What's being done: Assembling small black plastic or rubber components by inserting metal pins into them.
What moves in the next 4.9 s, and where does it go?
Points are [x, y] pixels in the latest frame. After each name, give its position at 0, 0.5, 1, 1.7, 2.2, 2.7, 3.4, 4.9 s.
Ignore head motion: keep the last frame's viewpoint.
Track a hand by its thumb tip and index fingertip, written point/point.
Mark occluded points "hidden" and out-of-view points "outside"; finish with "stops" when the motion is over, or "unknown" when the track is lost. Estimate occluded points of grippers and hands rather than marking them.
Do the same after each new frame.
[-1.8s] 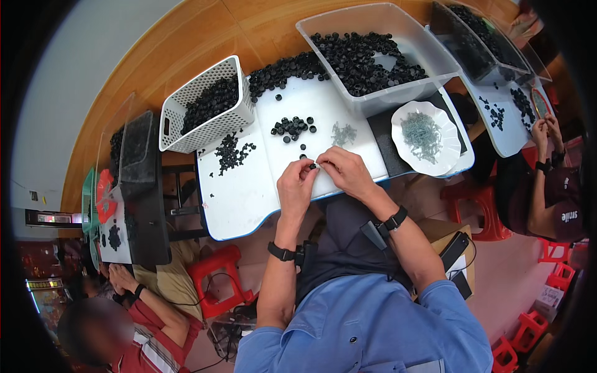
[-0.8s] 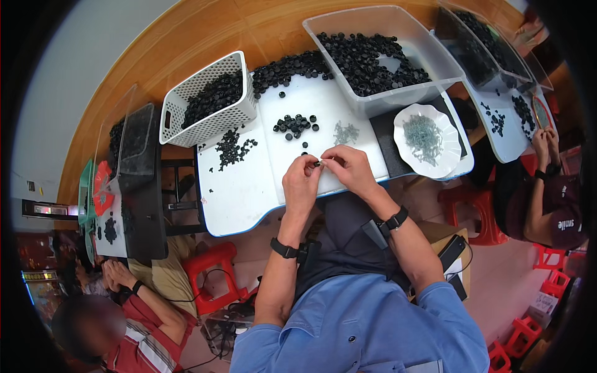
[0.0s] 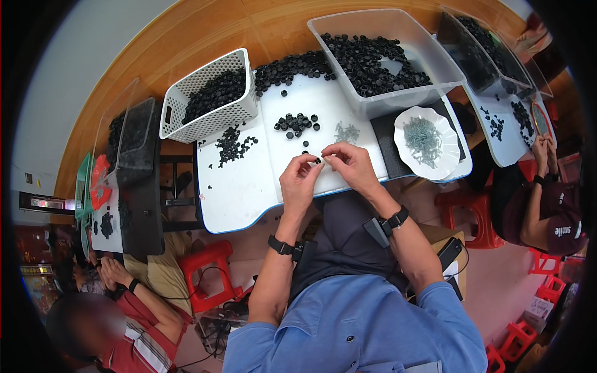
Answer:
small black cap: [305, 153] [305, 155] [308, 155] [318, 159] stops

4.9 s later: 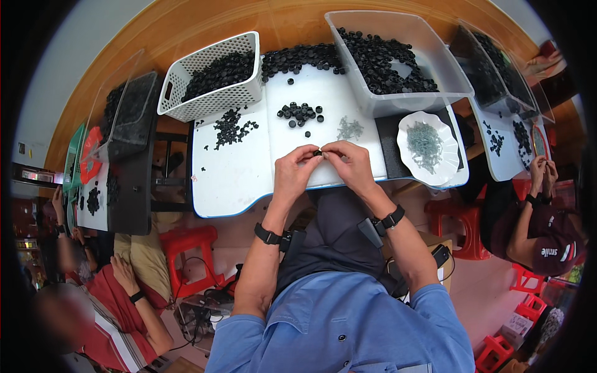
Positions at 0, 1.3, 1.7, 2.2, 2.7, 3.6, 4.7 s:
left hand: [320, 157]/[316, 148] [321, 159]/[318, 150] [320, 158]/[319, 151] [321, 155]/[319, 149] [241, 100]/[237, 94] [310, 137]/[305, 133] [318, 144]/[315, 137]
right hand: [328, 154]/[325, 148] [325, 153]/[323, 150] [326, 153]/[325, 151] [330, 151]/[330, 149] [333, 154]/[333, 153] [347, 139]/[347, 137] [346, 143]/[344, 139]

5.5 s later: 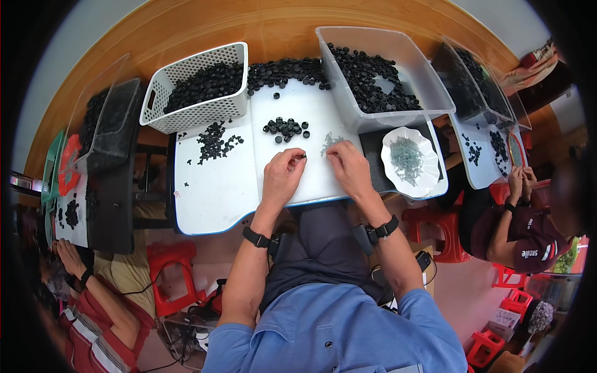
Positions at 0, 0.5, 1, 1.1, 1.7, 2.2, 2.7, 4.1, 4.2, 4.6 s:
left hand: [304, 161]/[301, 153] [306, 163]/[304, 154] [304, 164]/[304, 153] [306, 164]/[305, 154] [306, 165]/[305, 155] [305, 164]/[301, 156] [304, 164]/[302, 154] [297, 164]/[293, 154] stops
right hand: [331, 156]/[330, 153] [317, 154]/[315, 150] [312, 157]/[312, 154] [312, 157]/[312, 155] [309, 160]/[310, 159] [313, 158]/[311, 156] [309, 161]/[307, 156] [312, 159]/[314, 152] stops

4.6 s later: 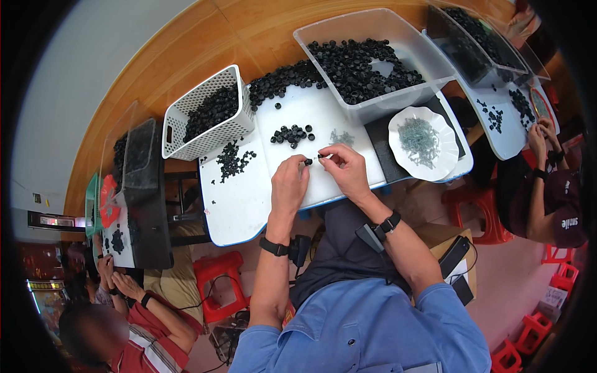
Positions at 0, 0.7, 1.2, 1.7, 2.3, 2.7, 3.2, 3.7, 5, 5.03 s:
small black cap: [308, 162] [310, 164] [308, 165] [310, 165] [310, 166] [311, 167] [309, 168] [308, 166] [296, 159] [296, 159]
right hand: [322, 160]/[321, 153] [322, 159]/[320, 153] [319, 164]/[319, 158] [317, 167]/[315, 160] [319, 166]/[316, 161] [319, 166]/[316, 162] [317, 169]/[313, 165] [317, 167]/[311, 160] [320, 162]/[320, 157] [319, 164]/[318, 158]

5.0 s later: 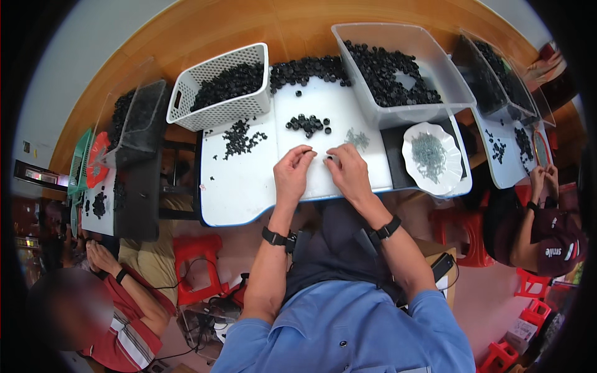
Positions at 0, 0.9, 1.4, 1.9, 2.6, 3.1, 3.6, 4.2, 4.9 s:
small black cap: hidden hidden [311, 142] [329, 153] [325, 156] [330, 158] [333, 160] stops
thin metal pin tool: [330, 158] [332, 155] [334, 157] [337, 155] [370, 150] hidden hidden hidden hidden
left hand: [311, 154]/[311, 148] [268, 103]/[257, 84] [312, 149]/[308, 141] [331, 162]/[330, 148] [327, 161]/[323, 152] [333, 163]/[329, 153] [334, 165]/[332, 156] stops
right hand: [330, 161]/[331, 155] [330, 159]/[331, 152] [332, 162]/[333, 154] [335, 158]/[335, 150] [367, 151]/[368, 145] [359, 158]/[359, 155] [346, 161]/[344, 157] [339, 162]/[337, 158] [339, 158]/[339, 159]

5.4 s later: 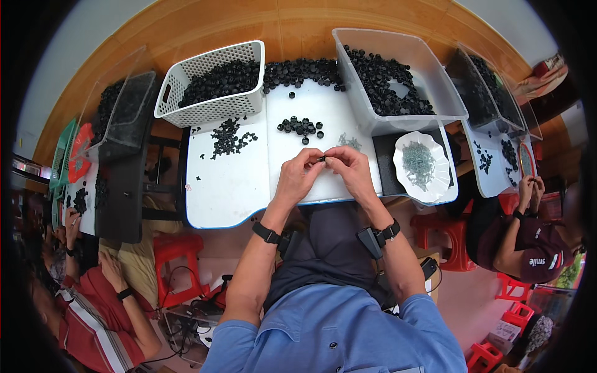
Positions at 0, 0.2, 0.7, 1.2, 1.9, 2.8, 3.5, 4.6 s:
small black cap: [305, 141] [305, 141] [304, 141] [313, 156] stops
left hand: [323, 163]/[321, 154] [322, 164]/[321, 154] [306, 147]/[300, 139] [315, 162]/[309, 152] [314, 161]/[309, 151] [312, 161]/[309, 150] [315, 163]/[311, 153] [317, 164]/[314, 153]

